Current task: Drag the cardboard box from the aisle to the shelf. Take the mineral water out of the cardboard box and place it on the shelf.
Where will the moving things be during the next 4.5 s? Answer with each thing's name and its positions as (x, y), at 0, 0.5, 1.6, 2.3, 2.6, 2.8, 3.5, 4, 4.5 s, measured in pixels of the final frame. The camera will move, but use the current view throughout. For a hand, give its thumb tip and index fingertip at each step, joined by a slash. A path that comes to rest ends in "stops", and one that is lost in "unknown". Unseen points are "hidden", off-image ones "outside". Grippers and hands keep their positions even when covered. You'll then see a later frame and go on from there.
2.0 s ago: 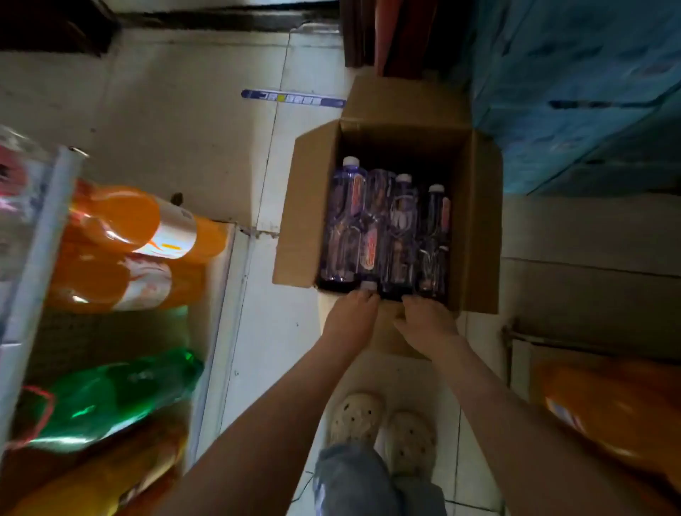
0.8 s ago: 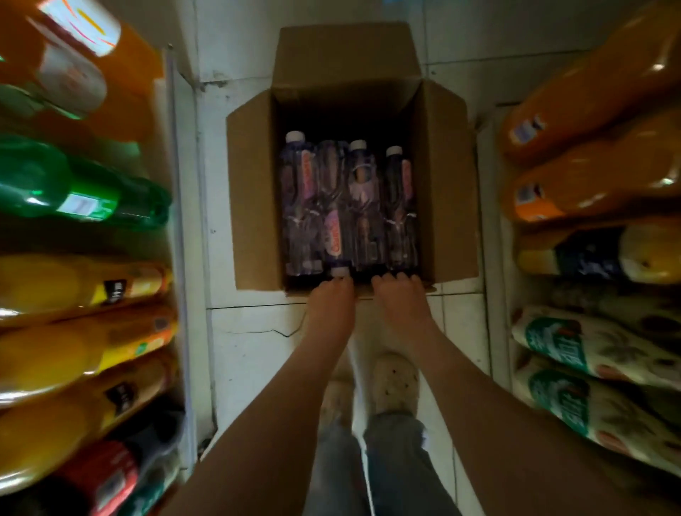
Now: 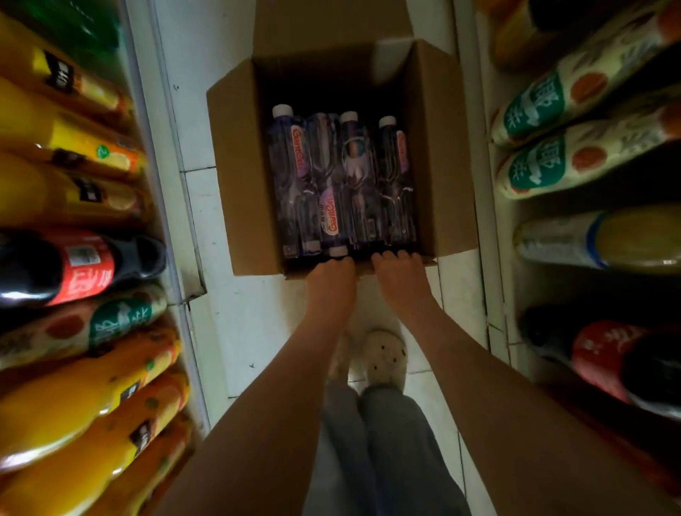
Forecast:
open cardboard box: (340, 160) (359, 280) (379, 448) outside outside outside stops
left hand: (346, 269)/(345, 267) (364, 377)/(357, 376) outside/(375, 515) outside outside outside outside outside outside
right hand: (390, 292)/(383, 279) (396, 392)/(393, 381) outside/(409, 504) outside outside outside outside outside outside

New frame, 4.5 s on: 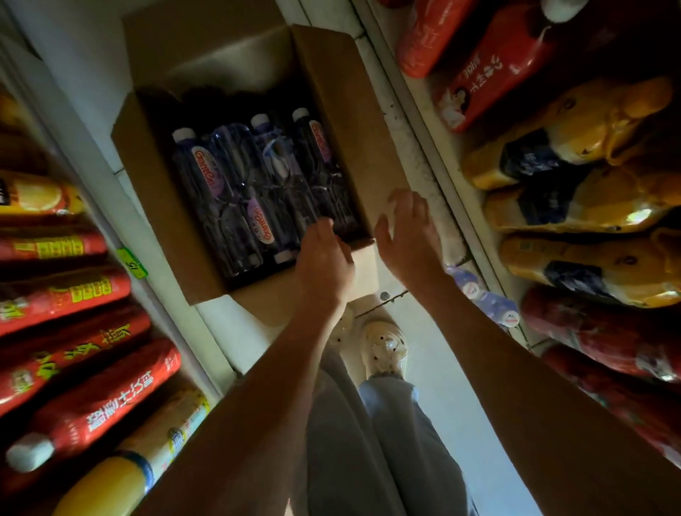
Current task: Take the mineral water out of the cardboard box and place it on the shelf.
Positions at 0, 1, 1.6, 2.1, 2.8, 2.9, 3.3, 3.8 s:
clear Ganten water bottle: (253, 193) (254, 136) hidden hidden hidden hidden hidden hidden
left hand: (341, 234)/(330, 225) (245, 185)/(196, 98) unknown
right hand: (385, 216)/(391, 201) (235, 115)/(267, 144) unknown

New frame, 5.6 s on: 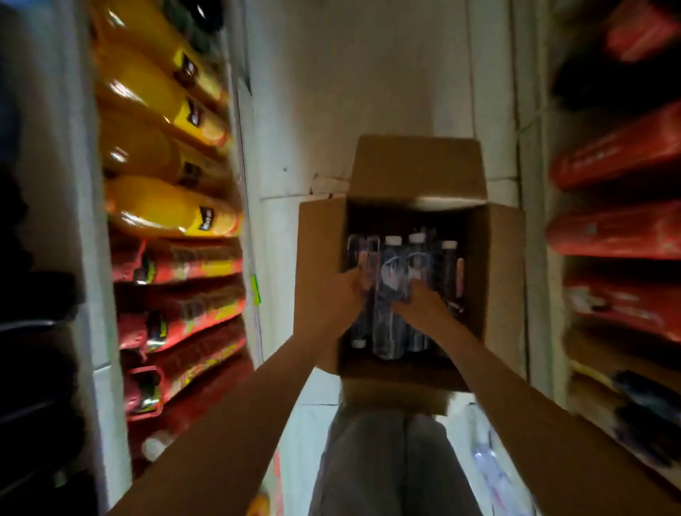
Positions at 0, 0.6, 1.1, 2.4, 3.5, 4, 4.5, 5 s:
clear Ganten water bottle: (390, 298) (492, 285) hidden hidden hidden hidden hidden hidden
left hand: (358, 286)/(365, 291) (464, 317)/(462, 252) unknown
right hand: (391, 300)/(403, 287) (471, 274)/(511, 248) unknown

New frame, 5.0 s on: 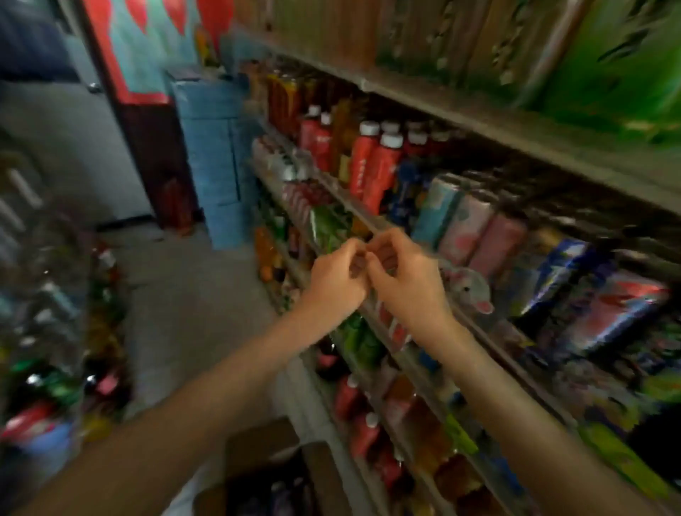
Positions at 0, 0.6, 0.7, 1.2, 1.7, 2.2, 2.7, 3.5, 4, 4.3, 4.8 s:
clear Ganten water bottle: hidden (282, 513) outside outside (305, 430) (429, 311) hidden outside outside outside outside
left hand: (374, 269)/(379, 261) outside outside (249, 507)/(253, 509) (322, 403)/(323, 414) (422, 238)/(440, 252) unknown
right hand: (370, 255)/(369, 248) outside outside outside (302, 445)/(300, 424) (399, 295)/(404, 267) outside outside outside outside outside

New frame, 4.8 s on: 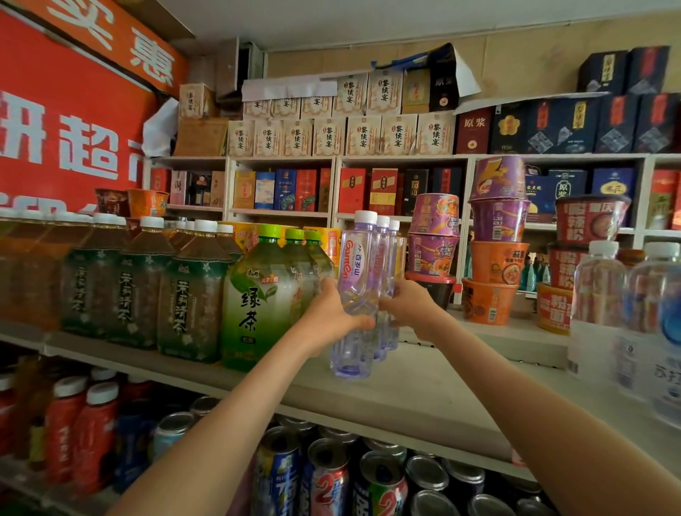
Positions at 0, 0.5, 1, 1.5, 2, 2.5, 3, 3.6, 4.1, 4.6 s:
clear Ganten water bottle: (380, 287) (398, 318) stops
clear Ganten water bottle: (358, 296) (361, 300) hidden hidden hidden hidden hidden (433, 427) stops
clear Ganten water bottle: hidden hidden hidden hidden hidden outside outside (260, 463) (360, 269) (366, 291)
left hand: (376, 321)/(351, 285) (390, 317)/(345, 270) outside unknown
right hand: (370, 299)/(375, 295) (385, 289)/(393, 275) outside outside unknown

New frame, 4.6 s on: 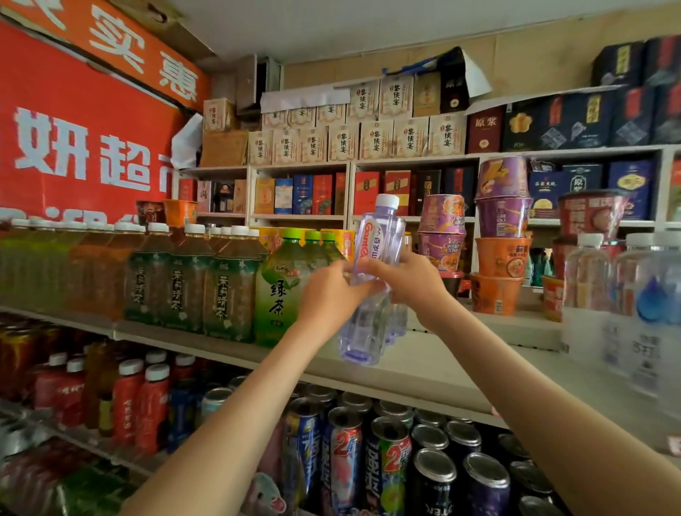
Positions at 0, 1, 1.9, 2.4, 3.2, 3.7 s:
clear Ganten water bottle: (372, 281) (359, 290) hidden hidden hidden hidden
left hand: (389, 276)/(359, 266) (370, 290)/(347, 273) outside outside outside outside
right hand: (359, 257)/(372, 264) (361, 283)/(378, 274) outside outside outside outside

